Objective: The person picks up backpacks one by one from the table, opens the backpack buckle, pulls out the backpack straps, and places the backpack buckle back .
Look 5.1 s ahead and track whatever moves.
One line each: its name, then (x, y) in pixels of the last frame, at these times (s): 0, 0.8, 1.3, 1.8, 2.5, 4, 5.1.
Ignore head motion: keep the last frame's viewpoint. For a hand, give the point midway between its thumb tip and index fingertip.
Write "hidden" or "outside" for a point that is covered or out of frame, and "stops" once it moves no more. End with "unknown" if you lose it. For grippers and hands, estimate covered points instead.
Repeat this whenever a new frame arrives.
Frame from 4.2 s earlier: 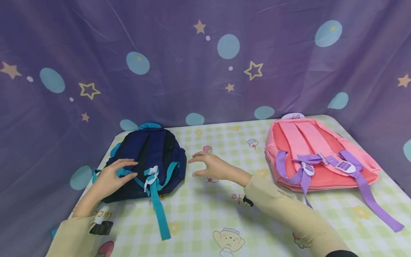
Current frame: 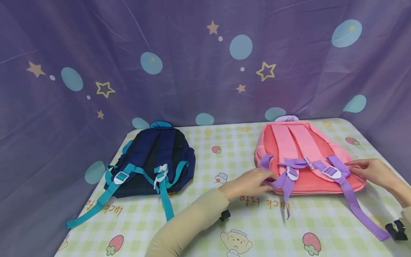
pink backpack with purple straps: (304, 157) (275, 157) (260, 158) (249, 159) (243, 159) stops
white pronged buckle clip: (308, 162) (308, 162) (308, 162) (308, 162) (308, 162) (308, 162) (243, 163)
left hand: (270, 185) (237, 186) (223, 187) (211, 188) (204, 187) (233, 163) (238, 164)
right hand: (344, 167) (309, 169) (294, 168) (282, 170) (276, 171) (245, 164) (241, 167)

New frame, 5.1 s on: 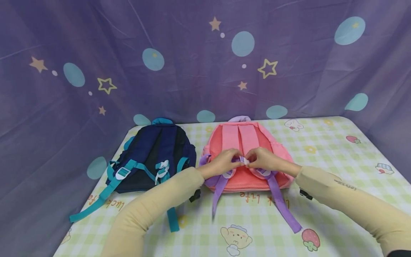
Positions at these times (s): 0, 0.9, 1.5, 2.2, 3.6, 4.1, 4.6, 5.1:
white pronged buckle clip: (244, 161) (243, 159) (242, 159) (239, 156) (235, 151) stops
left hand: (239, 161) (237, 162) (236, 163) (234, 160) (232, 153) (230, 155) stops

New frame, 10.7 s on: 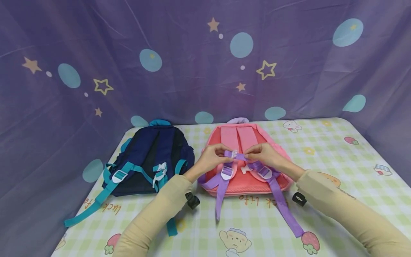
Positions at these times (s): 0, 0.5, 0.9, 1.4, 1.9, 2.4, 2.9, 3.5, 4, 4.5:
white pronged buckle clip: (234, 153) (235, 154) (235, 154) (235, 154) (237, 155) (238, 156) (238, 158) (238, 158) (238, 158) (242, 157)

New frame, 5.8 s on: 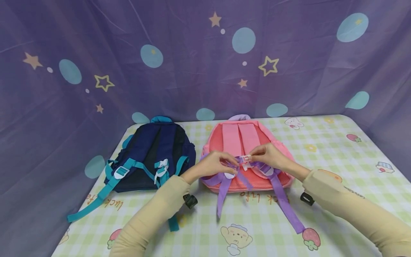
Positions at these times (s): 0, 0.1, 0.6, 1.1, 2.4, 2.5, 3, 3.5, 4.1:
white pronged buckle clip: (245, 158) (245, 158) (245, 157) (244, 158) (246, 166) (247, 167) (250, 170) (252, 170) (256, 171)
left hand: (233, 169) (233, 166) (233, 156) (235, 158) (233, 155) stops
right hand: (244, 158) (244, 158) (244, 158) (244, 159) (244, 166) (244, 167) (248, 169) (250, 170) (254, 171)

